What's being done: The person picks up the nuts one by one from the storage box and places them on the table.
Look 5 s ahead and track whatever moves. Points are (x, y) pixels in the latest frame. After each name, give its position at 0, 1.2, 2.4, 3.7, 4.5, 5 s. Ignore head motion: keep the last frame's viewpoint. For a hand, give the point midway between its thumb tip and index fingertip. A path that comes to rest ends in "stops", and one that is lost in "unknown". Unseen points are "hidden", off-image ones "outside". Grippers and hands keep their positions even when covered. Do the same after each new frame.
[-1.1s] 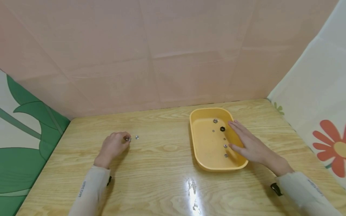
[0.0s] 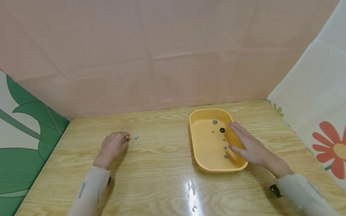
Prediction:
left hand: (135, 139) (151, 138) (168, 137) (187, 137) (192, 138) (195, 137)

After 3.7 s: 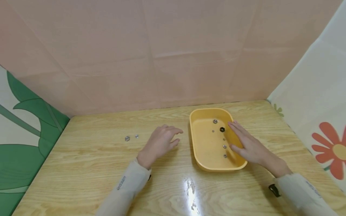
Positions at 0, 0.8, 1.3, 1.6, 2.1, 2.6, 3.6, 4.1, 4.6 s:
left hand: (187, 136) (192, 137) (195, 136) (198, 137) (203, 138) (208, 140) (219, 145) (226, 149) (233, 154)

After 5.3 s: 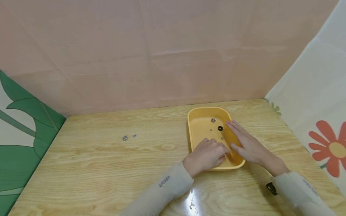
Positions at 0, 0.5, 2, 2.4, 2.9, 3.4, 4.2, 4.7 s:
small silver nut: hidden hidden hidden hidden hidden (224, 146) (214, 139) (208, 134)
left hand: (233, 157) (232, 158) (231, 150) (231, 151) (231, 149) (231, 146) (222, 139) (217, 134)

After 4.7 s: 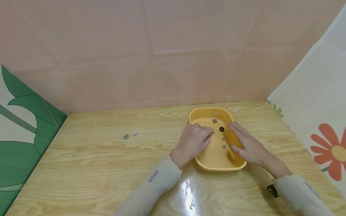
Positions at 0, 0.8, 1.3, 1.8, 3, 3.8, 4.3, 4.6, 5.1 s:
small silver nut: (210, 134) (201, 130) (196, 128) (191, 128) (181, 128) (173, 128) (168, 128) (165, 127) (160, 126)
left hand: (219, 135) (210, 131) (205, 129) (199, 128) (190, 128) (181, 128) (176, 128) (173, 128) (168, 127)

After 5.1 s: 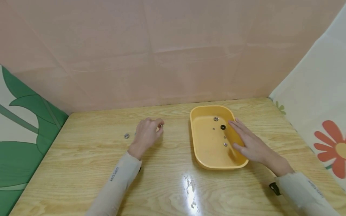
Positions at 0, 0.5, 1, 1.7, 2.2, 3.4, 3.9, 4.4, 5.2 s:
small silver nut: (161, 125) (157, 125) (154, 125) (150, 126) (147, 127) (137, 127) (133, 127) (130, 128) hidden
left hand: (169, 126) (165, 125) (163, 125) (158, 126) (155, 127) (146, 126) (142, 128) (139, 128) (139, 130)

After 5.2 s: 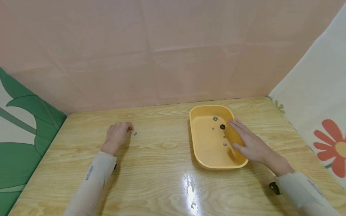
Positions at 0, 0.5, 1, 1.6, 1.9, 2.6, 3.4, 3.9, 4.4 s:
left hand: (137, 130) (137, 130) (137, 131) (137, 132) (138, 131) (144, 127) (149, 127) (156, 126) (160, 125)

